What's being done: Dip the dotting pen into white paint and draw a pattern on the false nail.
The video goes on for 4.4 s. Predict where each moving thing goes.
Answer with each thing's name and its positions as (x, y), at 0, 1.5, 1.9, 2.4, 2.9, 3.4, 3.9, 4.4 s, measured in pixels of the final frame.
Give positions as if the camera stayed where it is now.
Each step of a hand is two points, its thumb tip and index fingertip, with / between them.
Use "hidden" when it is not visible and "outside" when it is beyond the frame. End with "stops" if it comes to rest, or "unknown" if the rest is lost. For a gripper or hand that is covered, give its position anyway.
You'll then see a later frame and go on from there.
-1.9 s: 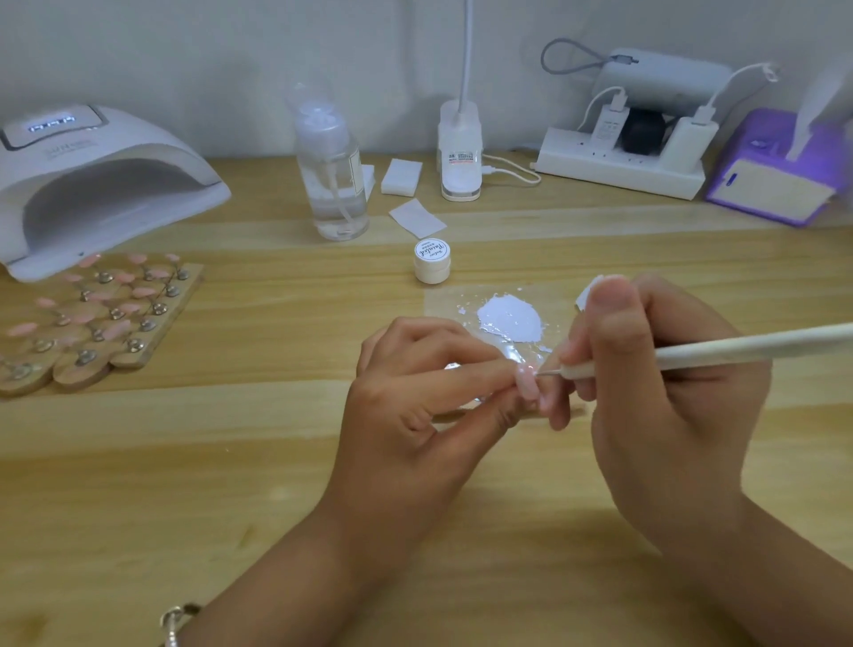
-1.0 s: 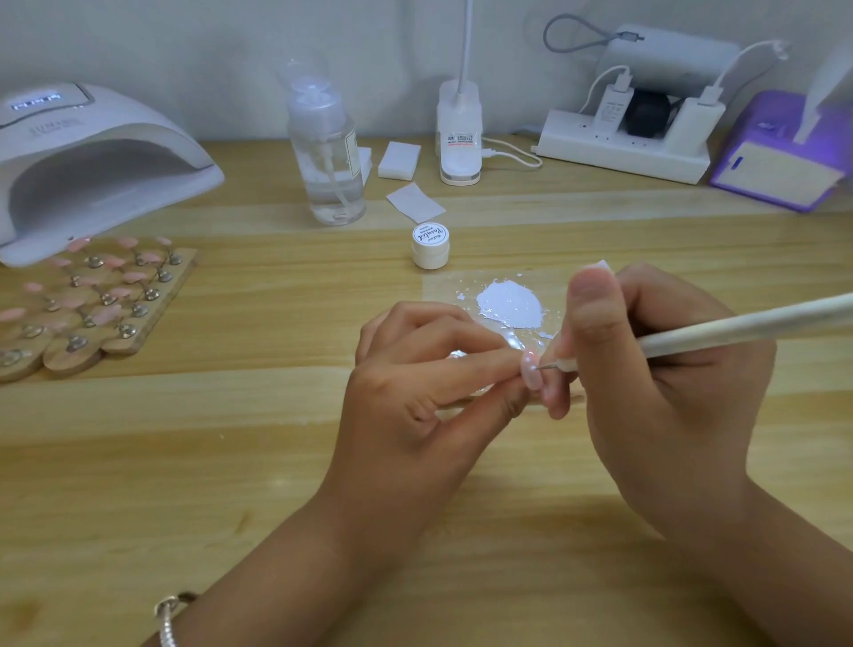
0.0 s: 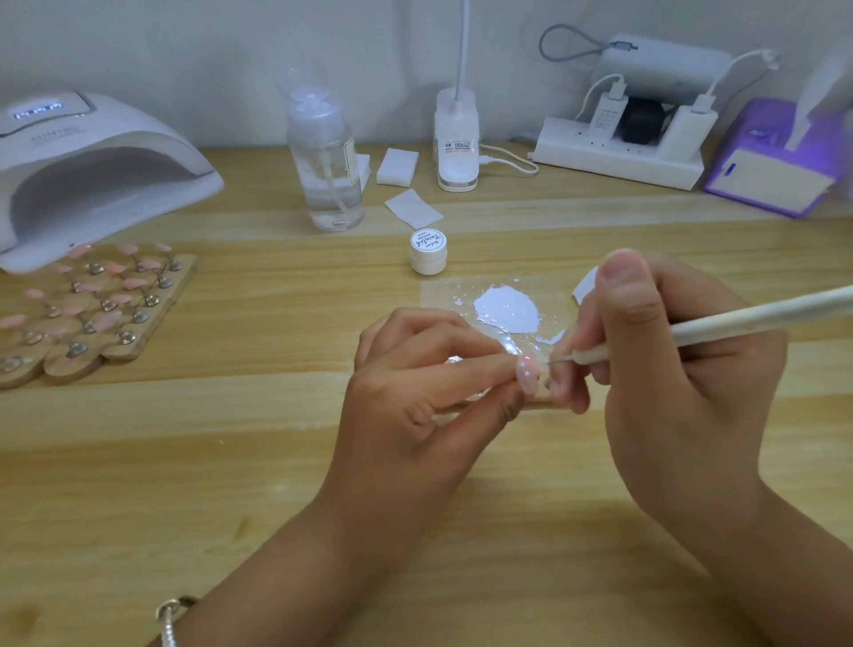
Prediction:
white dotting pen: (730, 324) (718, 313) (697, 334) (692, 333) (695, 332) (763, 305) (802, 265) (792, 272)
pink false nail on metal stand: (526, 376) (507, 364) (517, 367) (517, 369) (517, 370) (515, 366) (508, 353) (519, 375)
left hand: (531, 371)/(546, 371) (515, 357)/(532, 357) (515, 367)/(529, 369) (525, 368)/(530, 369) (522, 367)/(531, 371) (520, 362)/(529, 362) (513, 354)/(517, 355) (525, 372)/(529, 374)
right hand: (621, 254)/(586, 346) (583, 252)/(589, 346) (566, 272)/(564, 356) (550, 283)/(547, 360) (549, 288)/(548, 364) (665, 214)/(641, 315) (718, 175)/(692, 264) (695, 191)/(669, 280)

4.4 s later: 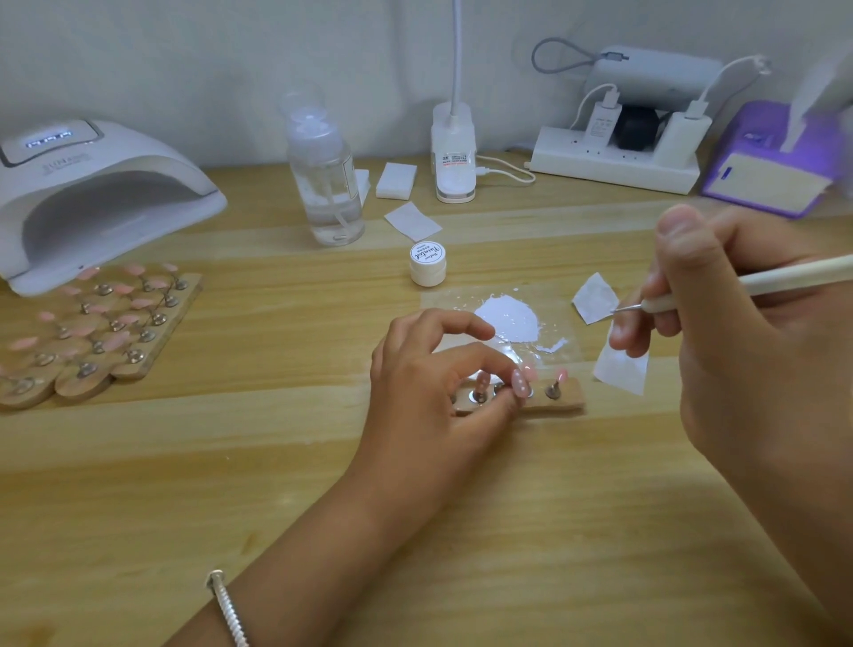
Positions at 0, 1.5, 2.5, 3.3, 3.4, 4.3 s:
white dotting pen: (780, 280) (767, 287) (762, 286) (705, 291) (674, 287) (540, 255)
pink false nail on metal stand: (529, 378) (529, 378) (529, 378) (541, 385) (547, 378) (439, 336)
left hand: (525, 382)/(528, 384) (527, 387)/(531, 384) (528, 397)/(527, 372) (540, 374)/(529, 386) (551, 366)/(539, 374) (435, 343)/(447, 339)
right hand: (682, 203)/(661, 290) (655, 210)/(652, 304) (642, 222)/(638, 310) (615, 237)/(591, 303) (595, 228)/(575, 289) (495, 269)/(514, 301)

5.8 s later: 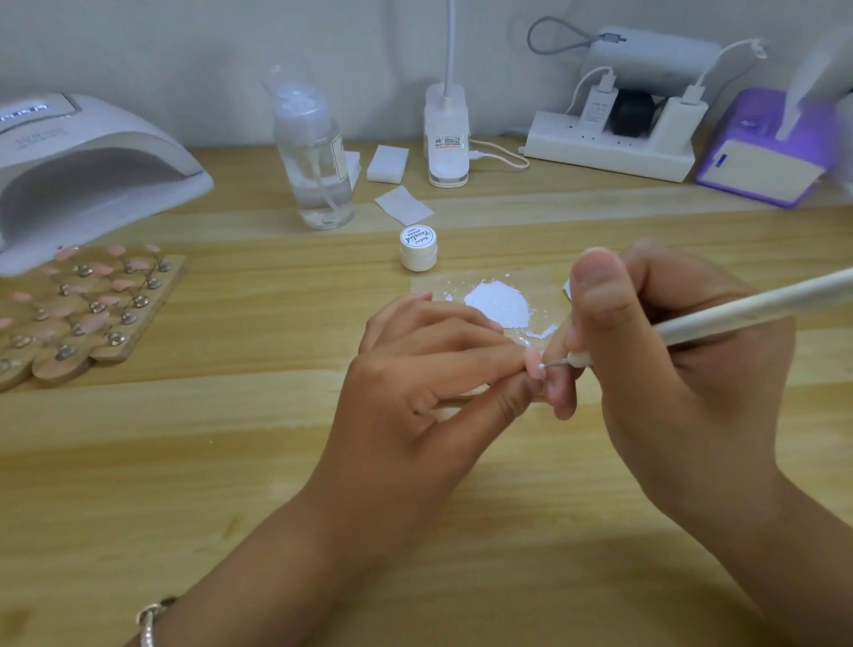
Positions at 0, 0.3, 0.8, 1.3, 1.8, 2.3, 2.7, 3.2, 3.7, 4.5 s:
white dotting pen: (726, 317) (726, 318) (726, 315) (733, 309) (732, 310) (781, 264) (587, 211) (567, 205) (693, 246) (675, 264)
pink false nail on metal stand: (534, 363) (535, 363) (533, 364) (533, 363) (533, 363) (527, 363) (440, 299) (412, 302) (494, 328) (501, 334)
left hand: (544, 370)/(560, 364) (545, 371)/(563, 364) (540, 371)/(562, 371) (537, 371)/(553, 360) (536, 370)/(551, 361) (533, 362)/(549, 348) (454, 309)/(458, 297) (417, 314)/(425, 298) (497, 338)/(510, 322) (500, 339)/(516, 331)
right hand: (589, 253)/(592, 354) (584, 251)/(587, 351) (578, 260)/(574, 352) (593, 250)/(589, 350) (580, 256)/(574, 352) (671, 180)/(654, 299) (515, 188)/(528, 263) (503, 188)/(512, 251) (559, 186)/(576, 283) (538, 208)/(551, 301)

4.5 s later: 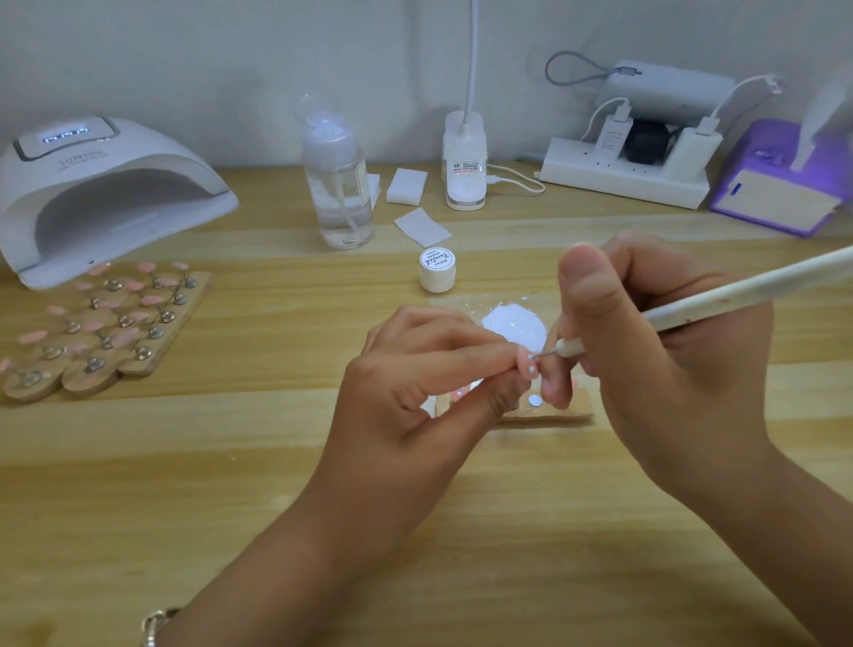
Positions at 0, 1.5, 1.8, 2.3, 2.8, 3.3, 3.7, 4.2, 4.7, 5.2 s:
white dotting pen: (706, 304) (596, 238) (550, 263) (711, 248) (722, 302) (716, 304) (713, 304) (808, 254) (588, 391) (627, 378)
pink false nail on metal stand: (526, 363) (461, 325) (426, 320) (507, 356) (534, 368) (535, 372) (534, 371) (524, 369) (518, 365) (541, 361)
left hand: (526, 368)/(541, 360) (472, 339)/(481, 324) (431, 331)/(440, 311) (511, 359)/(526, 355) (534, 370)/(555, 366) (536, 370)/(558, 367) (539, 370)/(558, 357) (535, 377)/(546, 365) (535, 380)/(524, 366) (548, 390)/(537, 347)
right hand: (569, 245)/(580, 335) (517, 221)/(536, 284) (490, 263)/(520, 306) (556, 222)/(588, 303) (586, 243)/(601, 335) (571, 247)/(581, 332) (564, 251)/(572, 336) (737, 127)/(686, 220) (490, 417)/(532, 310) (522, 386)/(572, 305)

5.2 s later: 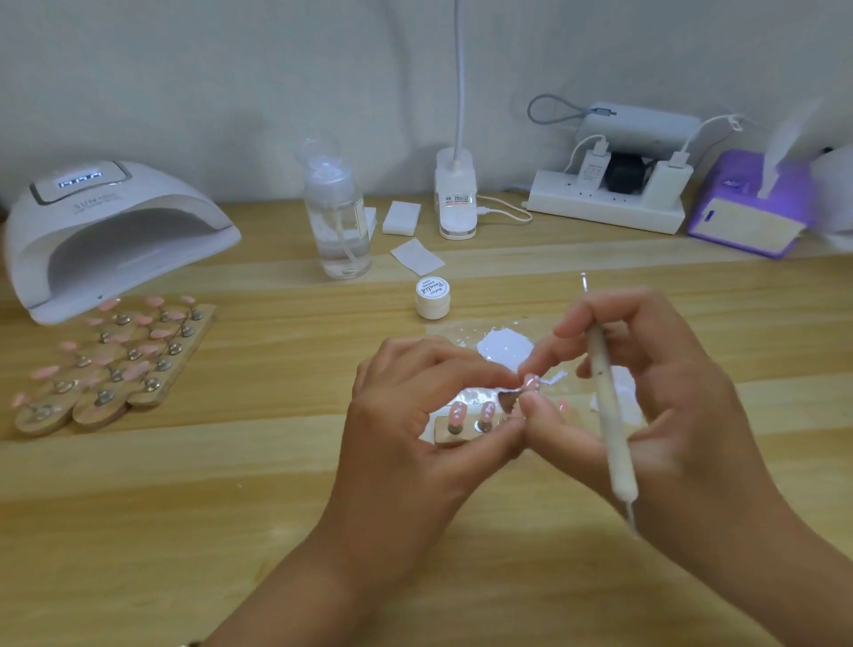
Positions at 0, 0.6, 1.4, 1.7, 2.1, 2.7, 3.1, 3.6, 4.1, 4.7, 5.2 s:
white dotting pen: (606, 400) (577, 407) (614, 400) (606, 372) (592, 277) (538, 297) (708, 295) (715, 376) (708, 373) (702, 376) (739, 341)
pink false nail on metal stand: (529, 387) (527, 408) stops
pink false nail on metal stand: (561, 410) (564, 408) (566, 407) (532, 378) (449, 351) (439, 357) (496, 389) (539, 420) stops
left hand: (538, 412)/(526, 373) (484, 435)/(475, 420) (485, 436)/(473, 425) (530, 426)/(519, 378) (453, 361)/(460, 358) (438, 366)/(449, 363) (509, 395)/(510, 397) (554, 429)/(554, 421) (551, 428)/(558, 421) (553, 428)/(556, 420) (541, 424)/(542, 417)
right hand: (514, 409)/(555, 335) (524, 421)/(532, 382) (561, 419)/(577, 375) (527, 392)/(551, 337) (550, 234)/(505, 279) (505, 275)/(505, 335) (592, 252)/(607, 328) (587, 315)/(609, 401) (568, 323)/(587, 403) (560, 327)/(582, 402) (619, 281)/(637, 370)

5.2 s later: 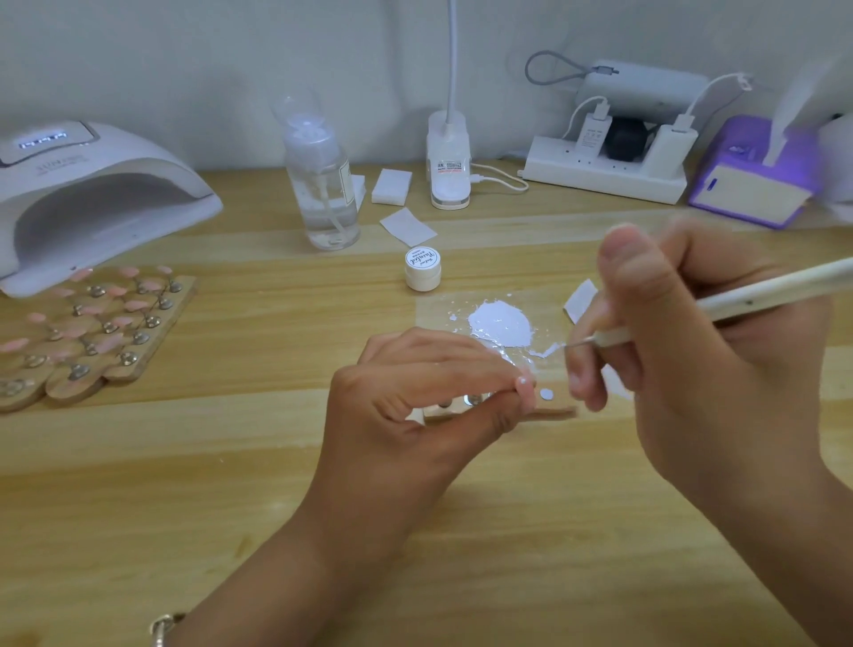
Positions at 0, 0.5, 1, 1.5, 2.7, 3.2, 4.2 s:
white dotting pen: (746, 299) (554, 254) (692, 260) (698, 330) (699, 245) (576, 237) (694, 349)
pink false nail on metal stand: (525, 391) (504, 372) (501, 368) (518, 380) (514, 378) (501, 369) (515, 376)
left hand: (531, 394)/(533, 387) (522, 374)/(517, 351) (514, 371)/(512, 359) (536, 390)/(531, 374) (522, 384)/(524, 377) (517, 372)/(519, 357) (528, 381)/(528, 359)
right hand: (617, 236)/(634, 334) (496, 243)/(514, 297) (573, 214)/(588, 300) (564, 273)/(578, 358) (609, 165)/(581, 268) (506, 237)/(541, 284) (566, 286)/(564, 360)

